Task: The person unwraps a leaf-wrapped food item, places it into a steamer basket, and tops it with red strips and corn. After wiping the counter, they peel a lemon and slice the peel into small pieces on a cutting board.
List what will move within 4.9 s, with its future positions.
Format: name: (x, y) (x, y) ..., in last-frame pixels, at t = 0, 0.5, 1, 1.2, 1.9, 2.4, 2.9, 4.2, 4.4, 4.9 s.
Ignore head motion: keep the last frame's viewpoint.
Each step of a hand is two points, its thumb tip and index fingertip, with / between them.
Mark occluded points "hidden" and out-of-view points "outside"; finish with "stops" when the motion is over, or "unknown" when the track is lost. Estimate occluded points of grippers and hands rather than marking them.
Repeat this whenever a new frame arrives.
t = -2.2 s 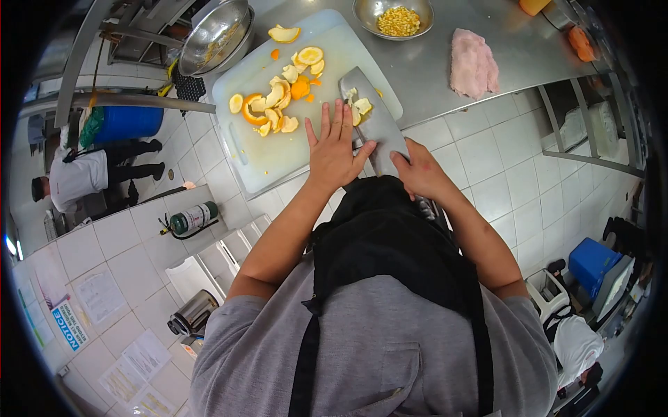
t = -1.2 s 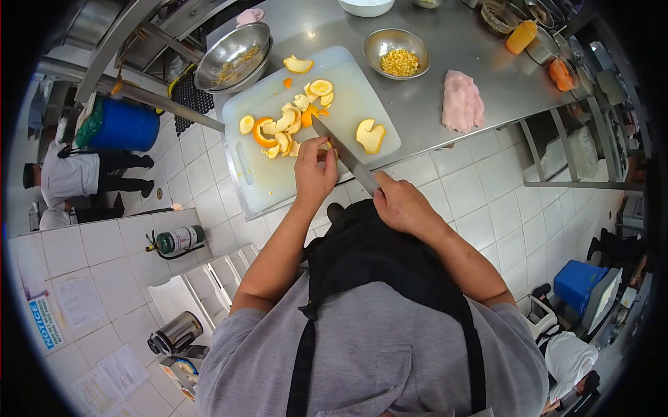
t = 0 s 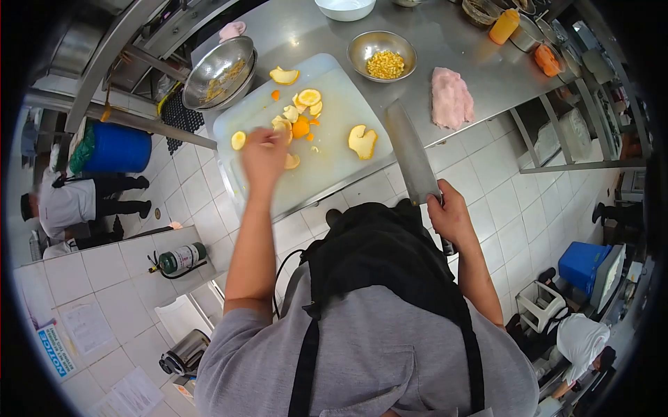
steel cleaver: (413, 163) (410, 168) (412, 158) (393, 157) (400, 164) (400, 170) (395, 165) (387, 157) (391, 166) (386, 161)
left hand: (284, 133)/(273, 136) (356, 139)/(356, 126) (352, 145)/(343, 129) (355, 147)/(348, 129) (363, 153)/(357, 130) stops
right hand: (429, 196)/(434, 196) (427, 199)/(432, 195) (424, 190)/(426, 191) (411, 186)/(413, 189) (416, 189)/(415, 192) (415, 196)/(414, 199) (410, 190)/(407, 193) (401, 183)/(401, 188) stops

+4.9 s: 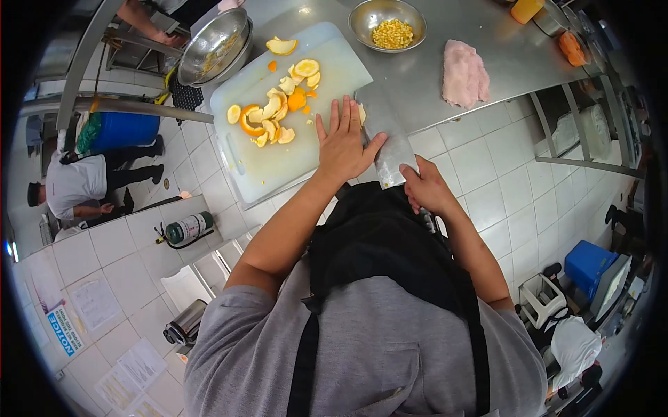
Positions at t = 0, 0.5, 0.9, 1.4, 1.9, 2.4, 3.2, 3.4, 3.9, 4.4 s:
steel cleaver: (386, 139) (376, 132) (362, 133) (444, 134) (426, 138) (432, 150) (425, 150) (418, 146) (412, 148) (412, 149)
broad lobed citrus peel piece: hidden hidden (362, 110) (362, 110) (362, 112) (274, 44) stops
round citrus peel end: (307, 68) (307, 68) (307, 68) (307, 68) (307, 68) (307, 68) (307, 68) (309, 66) (344, 98) (348, 118)
left hand: (384, 136)/(350, 103) (359, 118)/(349, 109) (313, 108)/(309, 107) (189, 141)/(184, 140) (360, 110)/(354, 88) (271, 47)/(268, 45) (307, 71)/(294, 65) (307, 65)/(297, 61) (338, 100)/(335, 95) (343, 132)/(344, 124)
right hand: (400, 167)/(400, 171) (394, 161)/(401, 164) (391, 170)/(399, 166) (448, 170)/(450, 182) (437, 179)/(443, 188) (443, 190)/(449, 198) (439, 191)/(448, 197) (434, 188)/(443, 193) (429, 185)/(438, 187) (428, 187)/(437, 187)

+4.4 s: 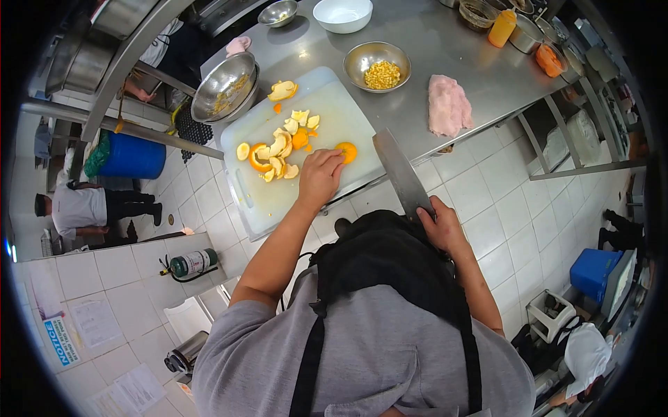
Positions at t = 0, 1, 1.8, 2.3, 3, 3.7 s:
steel cleaver: (403, 177) (389, 177) (387, 179) (385, 173) (383, 178) (375, 174)
left hand: (342, 166)/(342, 159) (348, 168)/(341, 149) stops
right hand: (420, 210)/(428, 210) (407, 204)/(405, 204) (406, 204)/(408, 207) (404, 197)/(406, 199) (399, 199)/(399, 203) (392, 198)/(395, 205)

